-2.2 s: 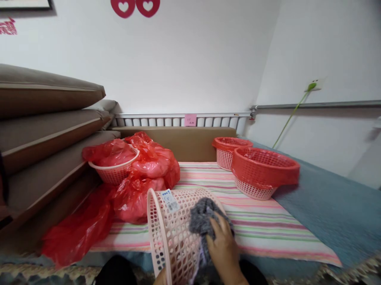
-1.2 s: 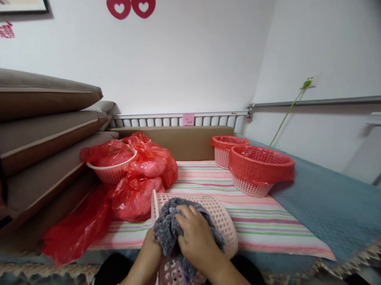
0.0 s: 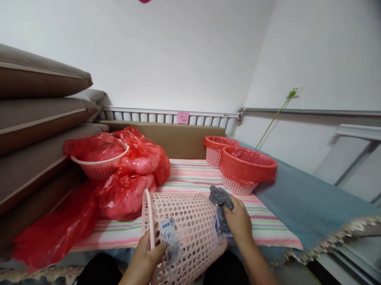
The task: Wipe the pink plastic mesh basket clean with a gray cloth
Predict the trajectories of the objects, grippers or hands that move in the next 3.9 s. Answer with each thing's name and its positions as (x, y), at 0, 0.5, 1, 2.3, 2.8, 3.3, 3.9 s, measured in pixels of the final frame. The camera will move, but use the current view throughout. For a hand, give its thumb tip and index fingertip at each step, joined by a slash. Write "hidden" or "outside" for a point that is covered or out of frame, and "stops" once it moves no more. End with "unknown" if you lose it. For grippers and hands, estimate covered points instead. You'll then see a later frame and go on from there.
pink plastic mesh basket: (185, 234) (189, 233) hidden (172, 221) (182, 216) stops
gray cloth: (221, 206) (163, 210) (215, 208) (195, 202) (157, 203) (206, 197) (157, 202)
left hand: (171, 237)/(171, 222) (166, 250)/(164, 229) unknown
right hand: (224, 203)/(223, 193) (169, 207)/(163, 199) (219, 208)/(217, 197) (200, 212)/(201, 193) (168, 219)/(160, 196) (212, 202)/(209, 189) (164, 220)/(157, 198)

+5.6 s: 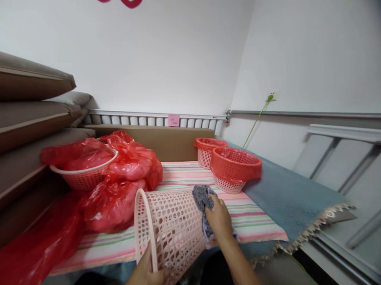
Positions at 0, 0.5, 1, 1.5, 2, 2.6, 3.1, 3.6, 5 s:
pink plastic mesh basket: (173, 231) (181, 227) (177, 232) (173, 232) (175, 232) (181, 231) (183, 222) (181, 226) (176, 229)
gray cloth: (204, 203) (155, 210) (203, 201) (195, 199) (169, 202) (210, 207) (150, 207) (210, 206) (206, 205)
left hand: (171, 262)/(165, 222) (168, 263)/(167, 235) (172, 271)/(171, 236) (168, 249)/(162, 219) (167, 259)/(155, 227) (172, 232)/(163, 205) (167, 251)/(162, 230) (170, 250)/(165, 218) (169, 242)/(161, 216)
right hand: (210, 205)/(209, 195) (166, 226)/(159, 203) (209, 201)/(207, 191) (199, 207)/(197, 194) (180, 212)/(173, 195) (216, 211)/(214, 199) (154, 226)/(147, 203) (215, 210)/(213, 199) (208, 208)/(208, 200)

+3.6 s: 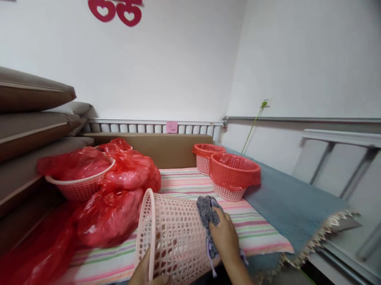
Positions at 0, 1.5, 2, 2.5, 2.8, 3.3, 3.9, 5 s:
pink plastic mesh basket: (177, 239) (172, 242) (171, 243) (171, 243) (171, 245) (178, 237) (175, 245) (176, 248)
gray cloth: (208, 215) (203, 214) (151, 221) (208, 216) (207, 219) (153, 222) (211, 218) (212, 219)
left hand: (165, 267)/(161, 231) (163, 257)/(157, 228) unknown
right hand: (214, 220)/(211, 208) (206, 218)/(206, 209) (150, 243)/(144, 218) (214, 219)/(211, 206) (211, 224)/(208, 211) (154, 243)/(141, 219) (218, 225)/(213, 212) (219, 226)/(215, 214)

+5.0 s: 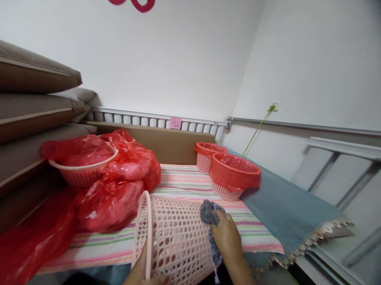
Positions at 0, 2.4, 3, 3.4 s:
gray cloth: (210, 215) (209, 223) (180, 207) (200, 204)
right hand: (217, 222)/(214, 211) (213, 233)/(209, 219) (189, 212)/(183, 200) (207, 208)/(204, 198)

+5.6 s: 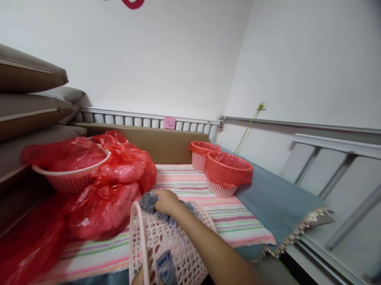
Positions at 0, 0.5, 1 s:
gray cloth: (152, 204) (174, 201) (203, 250)
right hand: (158, 204)/(153, 199) (174, 201)/(171, 198) (202, 240)/(187, 220)

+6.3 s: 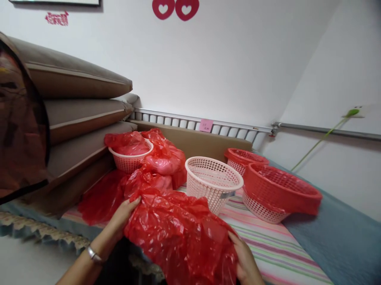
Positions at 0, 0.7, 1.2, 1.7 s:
empty red plastic bag: (182, 236) (187, 245) (181, 247) (178, 236)
left hand: (146, 199)/(148, 200) outside (176, 254)/(184, 233) (154, 222)/(157, 216)
right hand: (221, 228)/(218, 223) (204, 234)/(194, 225) (199, 260)/(186, 232) (216, 248)/(199, 224)

